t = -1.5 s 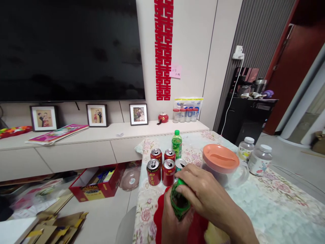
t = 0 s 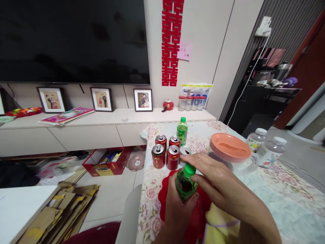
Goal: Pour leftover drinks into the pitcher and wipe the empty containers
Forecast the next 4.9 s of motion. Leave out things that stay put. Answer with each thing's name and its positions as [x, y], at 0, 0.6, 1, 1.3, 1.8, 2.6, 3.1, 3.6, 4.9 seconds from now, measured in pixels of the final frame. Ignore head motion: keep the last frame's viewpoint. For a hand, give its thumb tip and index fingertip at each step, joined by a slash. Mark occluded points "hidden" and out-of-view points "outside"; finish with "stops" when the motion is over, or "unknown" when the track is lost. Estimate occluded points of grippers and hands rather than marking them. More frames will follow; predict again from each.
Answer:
green plastic tea bottle: [186, 186] [185, 185] [186, 185] [186, 185] [185, 185] [185, 185] [182, 182] [190, 198] [182, 209]
green bottle cap: [189, 169] [189, 168] [190, 168] [190, 168] [189, 168] [188, 167] [181, 163] [197, 172] [179, 175]
yellow cloth with purple trim: [221, 226] [221, 226] [221, 226] [221, 226] [221, 226] [221, 226] [232, 224] [225, 226] outside
left hand: [194, 191]/[181, 176] [193, 192]/[181, 176] [193, 193]/[180, 176] [193, 192]/[181, 177] [192, 193]/[181, 176] [193, 191]/[179, 174] [193, 191]/[180, 176] [207, 209]/[195, 183] [203, 228]/[185, 192]
right hand: [193, 174]/[179, 160] [194, 170]/[180, 156] [196, 171]/[181, 155] [192, 171]/[182, 149] [190, 169]/[177, 161] [212, 195]/[202, 174] [237, 234]/[229, 222] [216, 232]/[222, 202] outside/[208, 214]

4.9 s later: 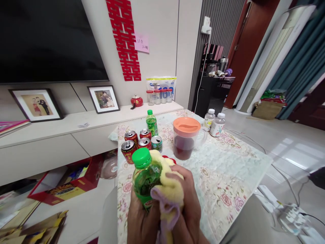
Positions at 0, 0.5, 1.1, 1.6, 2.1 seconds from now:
green plastic tea bottle: [146, 183] [143, 194] [139, 184] [161, 187] [158, 195]
green bottle cap: [142, 158] [133, 161] [124, 155] [160, 158] [156, 167]
yellow cloth with purple trim: [169, 192] [172, 196] [169, 197] [180, 194] [175, 191]
left hand: [160, 188]/[151, 171] [151, 194]/[138, 172] [154, 185]/[133, 175] [171, 193]/[162, 172] [164, 204]/[151, 181]
right hand: [166, 200]/[163, 177] [172, 183]/[159, 173] [168, 199]/[164, 176] [179, 195]/[177, 169] [177, 176]/[163, 171]

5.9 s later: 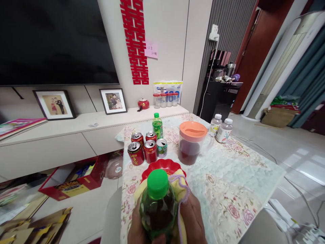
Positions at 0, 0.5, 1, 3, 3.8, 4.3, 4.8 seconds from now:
green plastic tea bottle: [158, 213] [151, 210] [145, 208] hidden hidden [130, 184] [148, 168]
green bottle cap: [158, 183] [143, 185] [129, 187] hidden hidden [108, 156] [138, 146]
yellow cloth with purple trim: [179, 197] [173, 200] [173, 202] [169, 211] [216, 201] [205, 192] [202, 193]
right hand: [178, 206]/[177, 185] [177, 193]/[163, 187] [174, 195]/[158, 186] [170, 203]/[160, 192] [211, 199]/[211, 189] [194, 196]/[193, 180] [198, 196]/[196, 179]

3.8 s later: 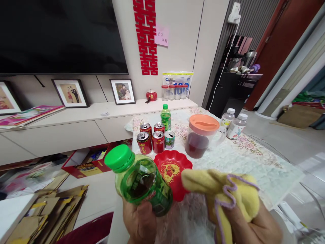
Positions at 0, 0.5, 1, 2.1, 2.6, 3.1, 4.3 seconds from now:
green plastic tea bottle: hidden [140, 170] [157, 157] [154, 165] [155, 165] [155, 166] [176, 178]
green bottle cap: hidden [120, 142] [148, 135] [145, 147] [148, 146] [148, 148] [190, 164]
yellow cloth with purple trim: [226, 195] [212, 186] [209, 187] [178, 171] [197, 170] [224, 168] [198, 165]
right hand: [222, 193]/[221, 184] [200, 188]/[200, 173] [204, 188]/[203, 172] [171, 165]/[173, 161] unknown

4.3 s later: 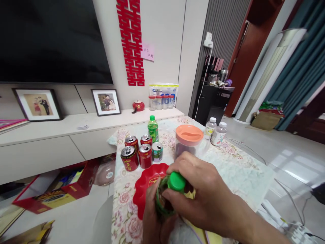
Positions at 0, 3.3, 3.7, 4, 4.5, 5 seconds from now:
green plastic tea bottle: [165, 197] [200, 123] stops
green bottle cap: [176, 182] [206, 117] stops
green plastic tea bottle: [153, 130] [150, 130] [147, 117] [154, 135] [180, 172] [168, 174]
green bottle cap: [152, 118] hidden [156, 107] [178, 119] [198, 152] [172, 158]
right hand: [172, 185]/[172, 187] [148, 125]/[148, 121] [154, 111]/[155, 108] [174, 124]/[180, 117] [191, 156]/[192, 146] [171, 162]/[171, 156]

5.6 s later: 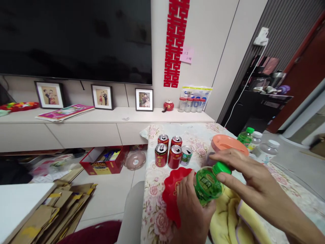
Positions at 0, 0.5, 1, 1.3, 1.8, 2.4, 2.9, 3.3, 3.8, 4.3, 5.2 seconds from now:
green plastic tea bottle: [208, 185] [204, 183] [202, 180] [193, 173] [190, 173] [191, 174] [192, 175] stops
green bottle cap: [222, 170] [221, 166] [258, 155] [254, 178] [246, 192] [248, 194] stops
clear pitcher with orange lid: [226, 149] [226, 149] [226, 149] [226, 149] [226, 149] [227, 157] [225, 157] [234, 158] [231, 162] [228, 168] hidden
left hand: [202, 192]/[193, 173] [202, 189]/[191, 172] [200, 187]/[188, 170] [198, 182]/[182, 168] [192, 181]/[181, 169] [192, 184]/[182, 170] [193, 180]/[182, 167] [194, 180]/[181, 166] [193, 180]/[183, 167] stops
right hand: [218, 172]/[210, 161] [218, 170]/[209, 159] [251, 163]/[246, 150] [249, 177]/[249, 174] [246, 192]/[243, 189] [249, 157]/[243, 160] [249, 151]/[253, 165] [262, 147]/[270, 162] unknown

